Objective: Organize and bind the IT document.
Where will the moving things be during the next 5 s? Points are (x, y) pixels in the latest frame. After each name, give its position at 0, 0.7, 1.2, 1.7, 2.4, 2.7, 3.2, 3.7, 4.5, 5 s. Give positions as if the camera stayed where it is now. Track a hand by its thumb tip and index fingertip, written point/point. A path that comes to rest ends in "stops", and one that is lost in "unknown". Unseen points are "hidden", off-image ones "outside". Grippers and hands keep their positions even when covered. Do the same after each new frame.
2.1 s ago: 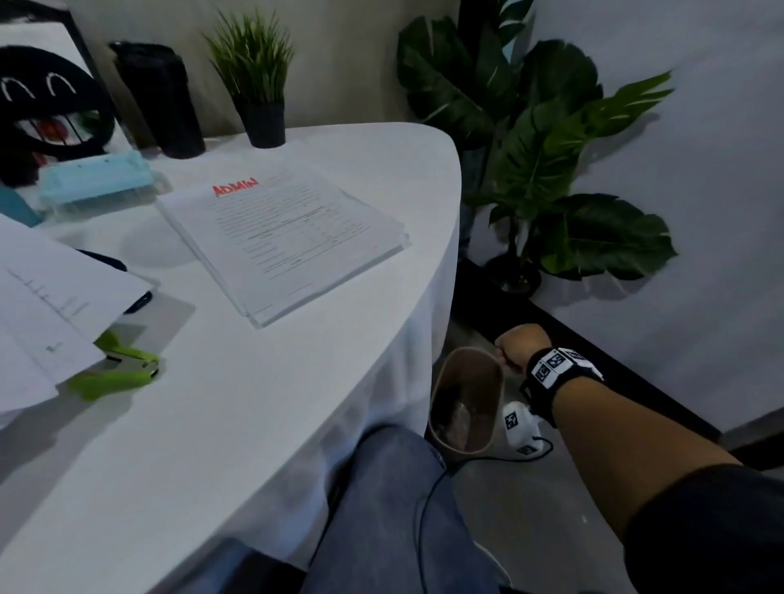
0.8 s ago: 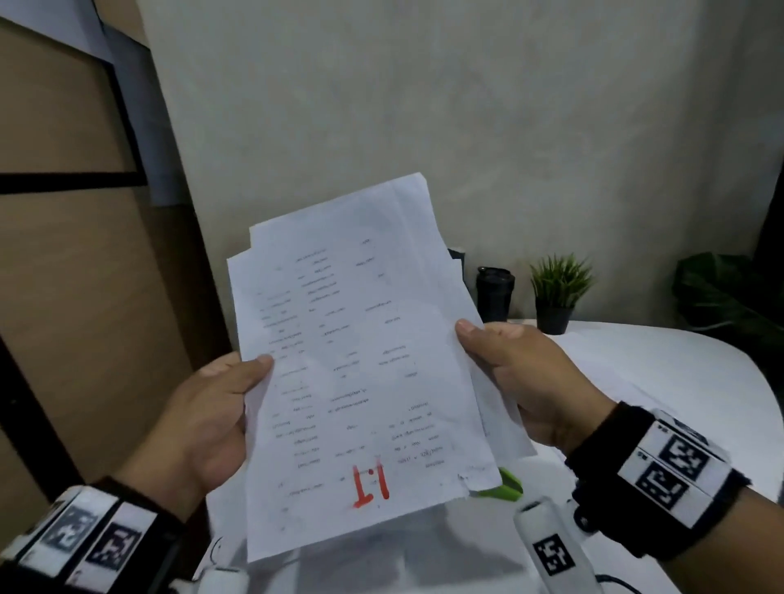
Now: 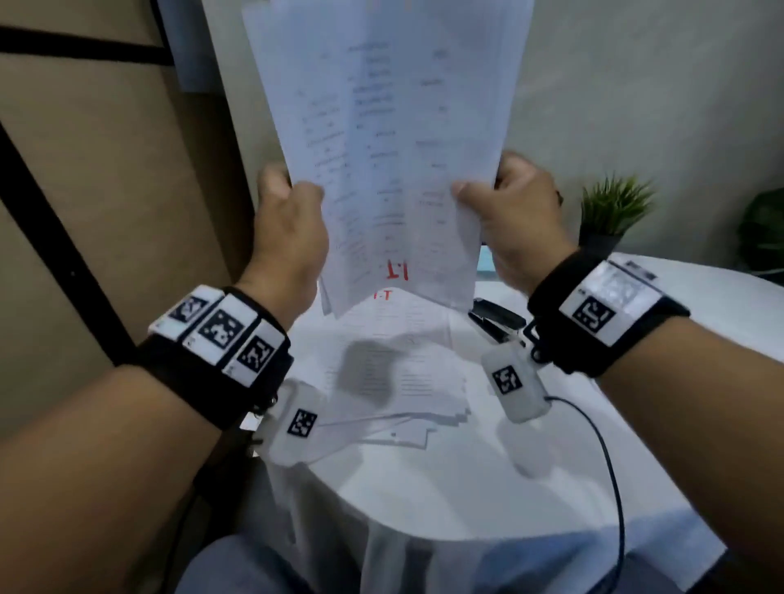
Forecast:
paper set marked I.T in red: (390, 147) (385, 259) (384, 179) (380, 282) (376, 261) (368, 274) (385, 246) (401, 172) (381, 227) (392, 254)
left hand: (311, 189)/(311, 180) (322, 256)/(332, 243) (320, 242)/(325, 227) (309, 268)/(304, 248) (296, 254)/(301, 232) (295, 266)/(292, 245) (326, 217)/(317, 216) (362, 205)/(362, 180) (356, 269)/(356, 248) (361, 196)/(364, 177)
right hand: (451, 192)/(452, 174) (423, 247)/(429, 232) (471, 215)/(475, 188) (465, 257)/(460, 247) (494, 205)/(511, 178) (471, 255)/(466, 231) (439, 215)/(434, 180) (462, 203)/(461, 190) (446, 289)/(445, 272) (458, 178)/(458, 180)

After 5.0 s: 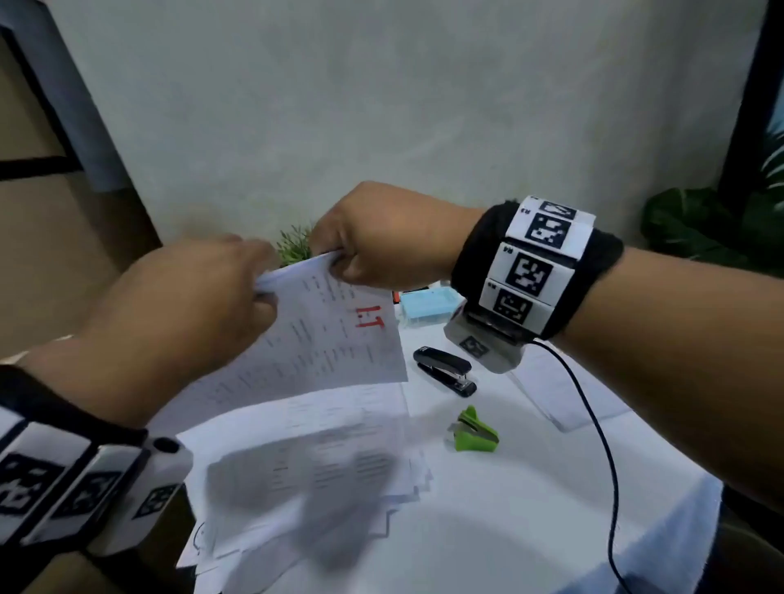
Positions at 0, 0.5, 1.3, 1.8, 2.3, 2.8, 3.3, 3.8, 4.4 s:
paper set marked I.T in red: (306, 343) (279, 356) (315, 366) (321, 381) (261, 360) (356, 301) (446, 321) (559, 348) (559, 348)
paper set marked I.T in red: (312, 465) (312, 465) (312, 465) (312, 465) (312, 465) (312, 465) (312, 465) (341, 435) (366, 408)
black stapler: (445, 370) (443, 368) (481, 91) (431, 197) (441, 357) (436, 388) stops
left hand: (266, 290)/(267, 271) (228, 308)/(232, 300) (259, 317)/(264, 314) (268, 332)/(276, 319) (219, 322)/(207, 331) (301, 303)/(313, 284) unknown
right hand: (356, 259)/(355, 262) (425, 371)/(444, 361) (496, 33)/(490, 65) (427, 150)/(432, 195) (428, 349)/(438, 348) (456, 293)/(447, 296) unknown

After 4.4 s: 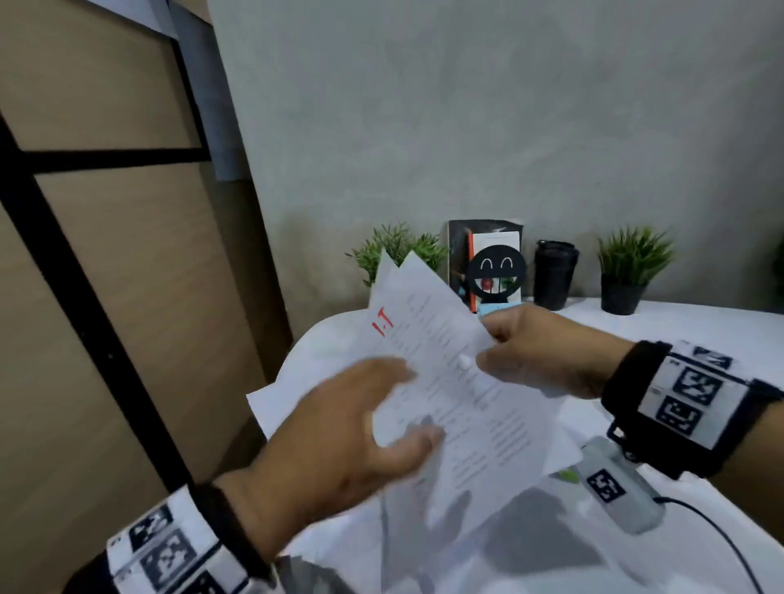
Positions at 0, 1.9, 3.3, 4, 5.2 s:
paper set marked I.T in red: (459, 410) (531, 337) (392, 310) (466, 203) (412, 269)
green staple remover: (565, 473) (565, 473) (550, 461) (468, 310) (534, 353)
left hand: (437, 431)/(419, 363) (405, 353)/(393, 321) (341, 311)/(361, 301) (397, 265)/(409, 239) (383, 310)/(384, 268)
right hand: (491, 361)/(478, 363) (604, 314)/(586, 315) (547, 477)/(548, 465) (441, 336)/(445, 276) (515, 372)/(524, 346)

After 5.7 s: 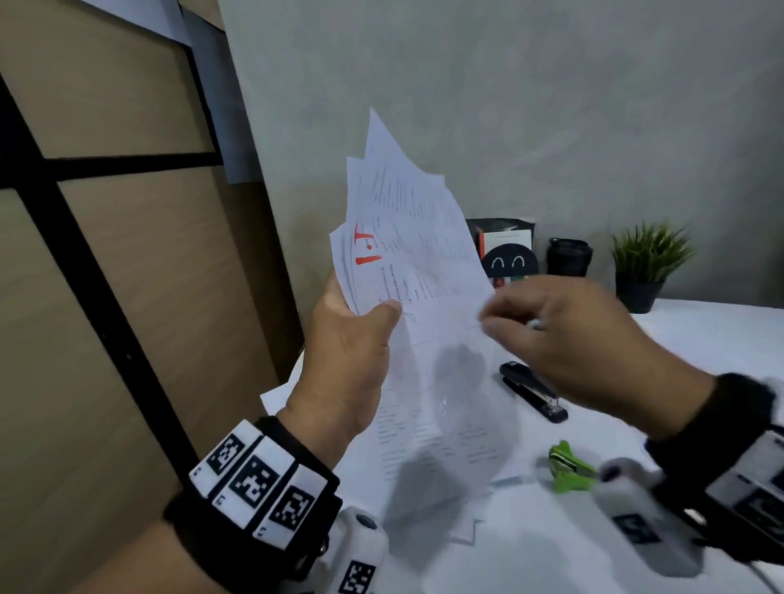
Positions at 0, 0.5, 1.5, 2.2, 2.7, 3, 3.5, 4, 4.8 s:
paper set marked I.T in red: (416, 282) (517, 193) hidden hidden hidden (502, 266) (474, 319) (373, 300) (450, 293)
green staple remover: (570, 468) (570, 468) (570, 468) (570, 468) (570, 468) (570, 468) (570, 468) (570, 468) (472, 307)
left hand: (401, 291)/(390, 250) (433, 296)/(444, 234) unknown
right hand: (482, 322)/(482, 328) (438, 303)/(457, 328) unknown

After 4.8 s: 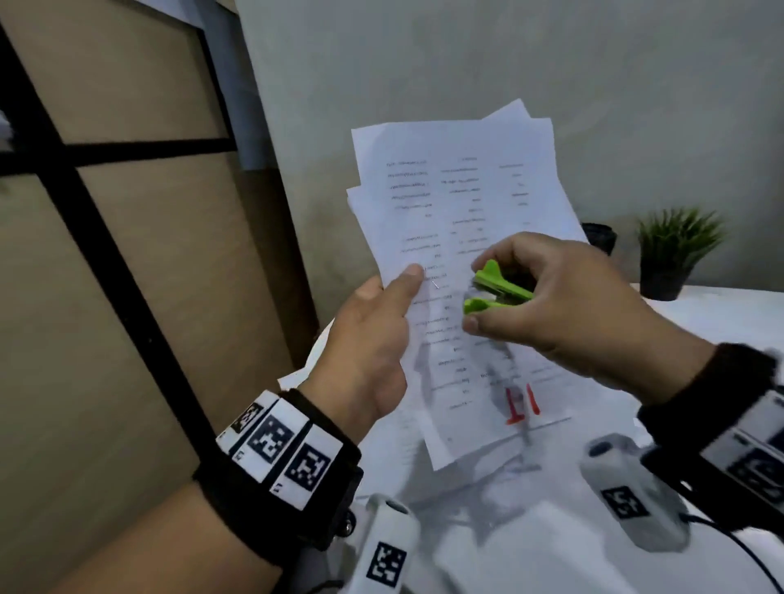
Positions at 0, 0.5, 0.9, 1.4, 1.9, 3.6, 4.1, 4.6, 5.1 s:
paper set marked I.T in red: (472, 276) (474, 223) (481, 221) (443, 301) (429, 294) hidden hidden hidden (476, 362)
green staple remover: (496, 289) (475, 279) (474, 278) (580, 326) (627, 455) stops
left hand: (416, 272)/(432, 266) (427, 262)/(460, 253) (428, 263)/(454, 246) (388, 281)/(404, 273) (376, 287)/(379, 274) unknown
right hand: (462, 325)/(474, 274) (453, 298)/(471, 279) (454, 290)/(470, 286) (557, 353)/(563, 322) (553, 340)/(549, 335) unknown

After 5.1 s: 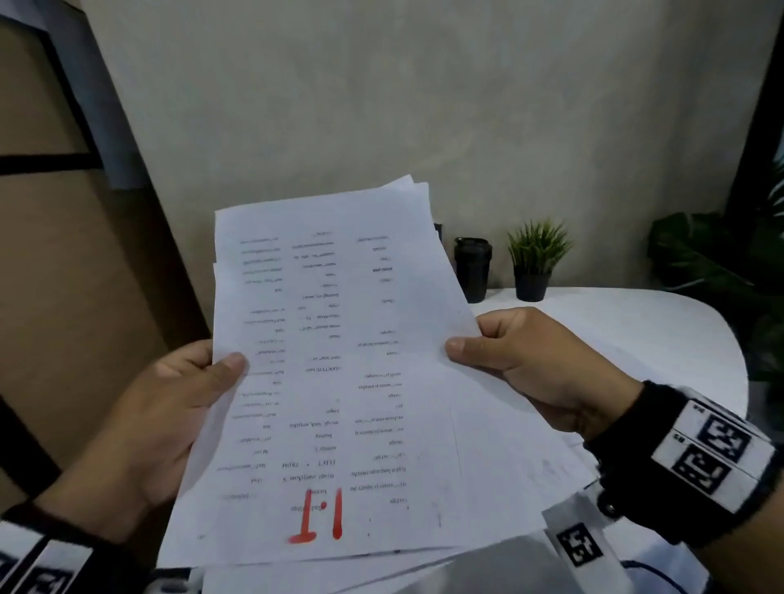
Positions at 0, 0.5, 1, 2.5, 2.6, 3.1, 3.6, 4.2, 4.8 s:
paper set marked I.T in red: (349, 380) (329, 360) (331, 268) (314, 323) (291, 295) (342, 368) (276, 352) (283, 346) (306, 367)
black stapler: (455, 390) (455, 390) (455, 390) (455, 390) (455, 390) (455, 390) (444, 383) (505, 174) (442, 194)
left hand: (239, 359)/(260, 351) (233, 364)/(251, 356) (252, 296)/(255, 279) (259, 365)/(280, 349) (245, 353)/(261, 339) (306, 317)/(297, 320) (211, 287)/(226, 289) (223, 288)/(238, 290) (231, 308)/(250, 316)
right hand: (451, 349)/(446, 356) (446, 300)/(434, 322) (400, 266)/(389, 267) (383, 362)/(379, 342) (388, 348)/(385, 341) (371, 296)/(377, 308) (418, 366)/(453, 368) (494, 146)/(498, 156) (452, 137)/(441, 186)

